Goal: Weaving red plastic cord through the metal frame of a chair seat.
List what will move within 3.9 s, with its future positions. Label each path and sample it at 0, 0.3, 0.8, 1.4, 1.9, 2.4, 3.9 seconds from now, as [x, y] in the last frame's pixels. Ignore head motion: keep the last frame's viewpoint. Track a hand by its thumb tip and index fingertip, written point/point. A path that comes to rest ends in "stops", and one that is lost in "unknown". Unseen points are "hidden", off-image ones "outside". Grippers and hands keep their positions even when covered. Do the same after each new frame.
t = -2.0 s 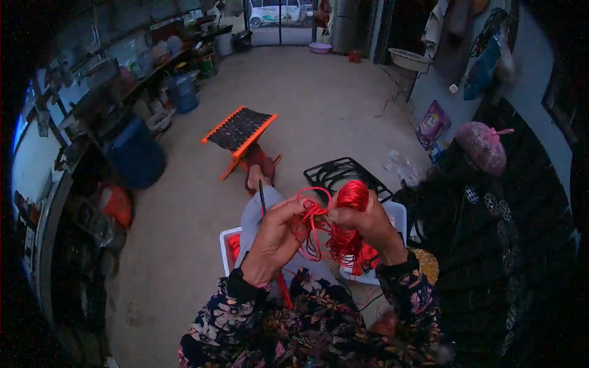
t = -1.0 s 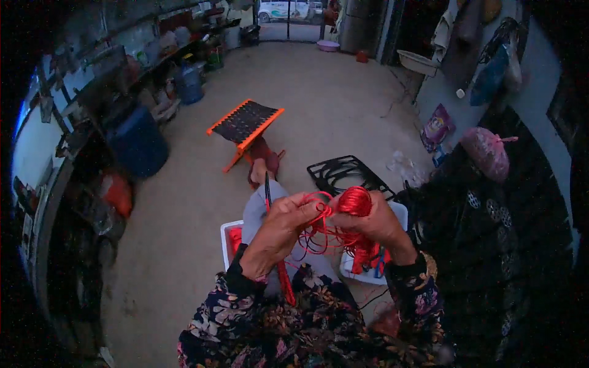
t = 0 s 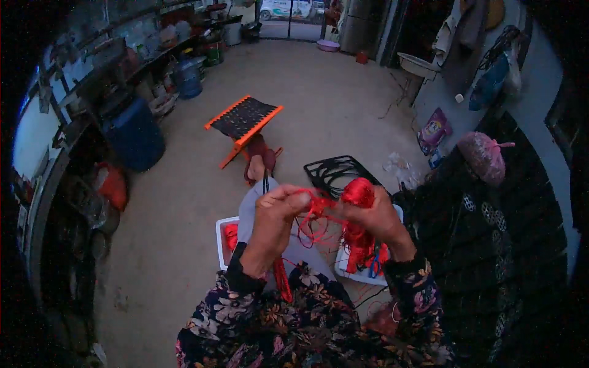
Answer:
bundle of red plastic cord: [355, 213] [362, 205] [362, 201] [381, 193] [383, 183] [363, 199] [345, 202]
left hand: [304, 196]/[309, 191] [302, 196]/[309, 188] [315, 202]/[317, 196] [318, 168]/[320, 161] [326, 163]/[326, 162] [326, 173]/[331, 175] [322, 174]/[325, 182]
right hand: [342, 203]/[347, 201] [365, 178]/[366, 183] [367, 178]/[364, 173] [383, 177]/[376, 180] [382, 160]/[379, 156] [354, 178]/[360, 179] [336, 187]/[336, 185]

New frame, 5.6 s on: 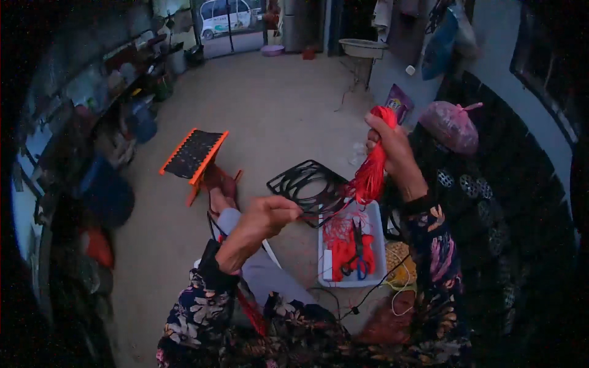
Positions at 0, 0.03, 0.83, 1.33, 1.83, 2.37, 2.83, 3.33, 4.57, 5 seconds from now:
bundle of red plastic cord: [375, 156] [375, 157] [428, 154] [437, 166] [452, 171] [443, 190] [353, 248] [272, 270] [296, 279] [305, 283]
black seat frame partly woven with red cord: [235, 285] [235, 285] [235, 285] [235, 285] [235, 285] [235, 285] [235, 285] [236, 271] [230, 261] [223, 260]
left hand: [299, 212]/[301, 211] [293, 211]/[296, 211] [190, 183]/[192, 176] [197, 191]/[201, 187] [187, 211]/[187, 204] [170, 224]/[169, 216] [286, 309]/[283, 295] [230, 253]/[243, 254] [237, 250]/[252, 254] [245, 258]/[259, 251]
right hand: [371, 117]/[374, 120] [369, 116]/[372, 119] [426, 114]/[428, 114] [436, 121]/[437, 118] [451, 131]/[453, 133] [447, 163]/[445, 161] [345, 226]/[347, 226] [258, 273]/[263, 270] [283, 285]/[288, 282] [299, 269]/[304, 272]

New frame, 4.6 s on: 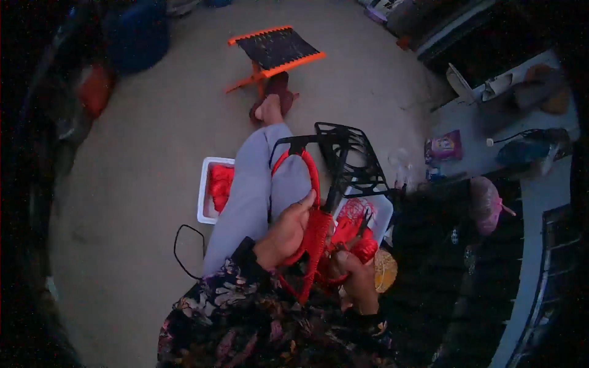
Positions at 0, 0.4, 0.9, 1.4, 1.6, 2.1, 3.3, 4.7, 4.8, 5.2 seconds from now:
bundle of red plastic cord: [354, 255] [362, 264] [363, 263] [365, 269] [376, 248] [360, 243] [358, 250] [280, 266] [281, 264] [276, 266]
black seat frame partly woven with red cord: [313, 212] [316, 211] [314, 212] [318, 215] [318, 215] [319, 214] [321, 217] [249, 205] stops
left hand: [314, 197]/[327, 211] [330, 217]/[343, 215] [329, 221]/[341, 220] [330, 215]/[342, 224] [323, 211]/[337, 211] [323, 218]/[333, 221] [320, 230]/[330, 232] [237, 223]/[255, 212] stops
right hand: [340, 255]/[342, 252] [366, 250]/[365, 253] [374, 245]/[373, 251] [367, 259]/[369, 250] [371, 233]/[372, 232] [345, 231]/[349, 239] [334, 245]/[345, 241] [261, 281]/[259, 261] stops

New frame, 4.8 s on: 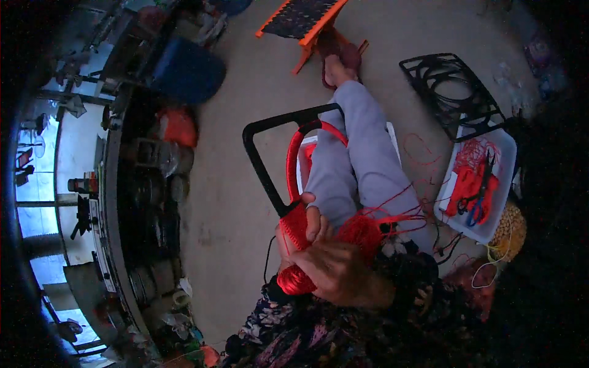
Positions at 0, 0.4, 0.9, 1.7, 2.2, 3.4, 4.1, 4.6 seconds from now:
bundle of red plastic cord: [331, 258] [329, 259] [419, 220] [462, 220] [464, 218] [440, 245] [426, 241] [460, 190]
black seat frame partly woven with red cord: [296, 189] [298, 189] [326, 199] [358, 196] [342, 205] [361, 196] stops
left hand: [291, 211]/[310, 194] [295, 208]/[313, 195] [310, 204]/[338, 199] [357, 207]/[374, 199] [315, 186]/[322, 169] [365, 207]/[384, 182] [371, 220]/[354, 178] [322, 165]/[335, 178]
right hand: [309, 276]/[293, 255] [310, 274]/[301, 255] [386, 233]/[396, 206] [445, 207]/[452, 196] [449, 209]/[458, 195] [435, 231]/[442, 226] [400, 257]/[415, 235] [437, 200]/[446, 184]

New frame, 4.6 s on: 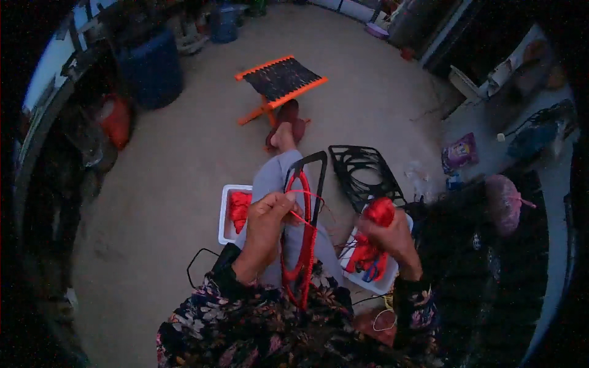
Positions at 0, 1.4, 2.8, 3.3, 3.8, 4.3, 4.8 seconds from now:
bundle of red plastic cord: [374, 227] [300, 210] [360, 242] [420, 265] [424, 262] [441, 268] [422, 259]
black seat frame partly woven with red cord: [303, 224] [303, 224] [303, 224] [306, 224] [309, 223] [311, 224] [315, 224]
left hand: [292, 196]/[296, 208] [290, 196]/[284, 209] [289, 206]/[292, 215] [293, 210]/[308, 211] [300, 220]/[315, 220] [300, 220]/[316, 224] [302, 216]/[319, 223]
right hand: [358, 232]/[364, 225] [300, 217]/[305, 190] [347, 243]/[350, 239] [411, 265]/[416, 258] [434, 257]/[433, 252] [450, 263]/[449, 259] [417, 253]/[419, 250]

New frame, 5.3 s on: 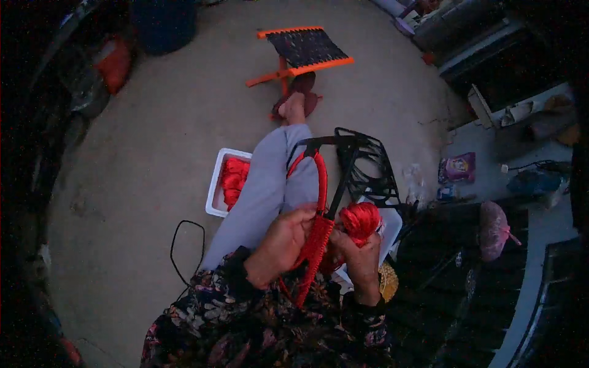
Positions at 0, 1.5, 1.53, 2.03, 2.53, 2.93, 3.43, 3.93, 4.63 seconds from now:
bundle of red plastic cord: [354, 230] [372, 257] [374, 257] [402, 240] [390, 215] [392, 172] [367, 132] [362, 76] [290, 184]
left hand: [309, 209]/[323, 208] [327, 223]/[336, 226] [329, 223]/[337, 226] [333, 224]/[334, 203] [354, 239]/[357, 229] [359, 176]/[357, 148] [372, 131]/[357, 132] [337, 55]/[333, 68] [304, 210]/[306, 213]
right hand: [334, 235]/[339, 229] [375, 252]/[375, 253] [376, 254]/[377, 254] [393, 247]/[399, 229] [385, 213]/[389, 204] [389, 182]/[408, 136] [376, 138]/[406, 92] [338, 197]/[339, 191] [306, 222]/[307, 203]

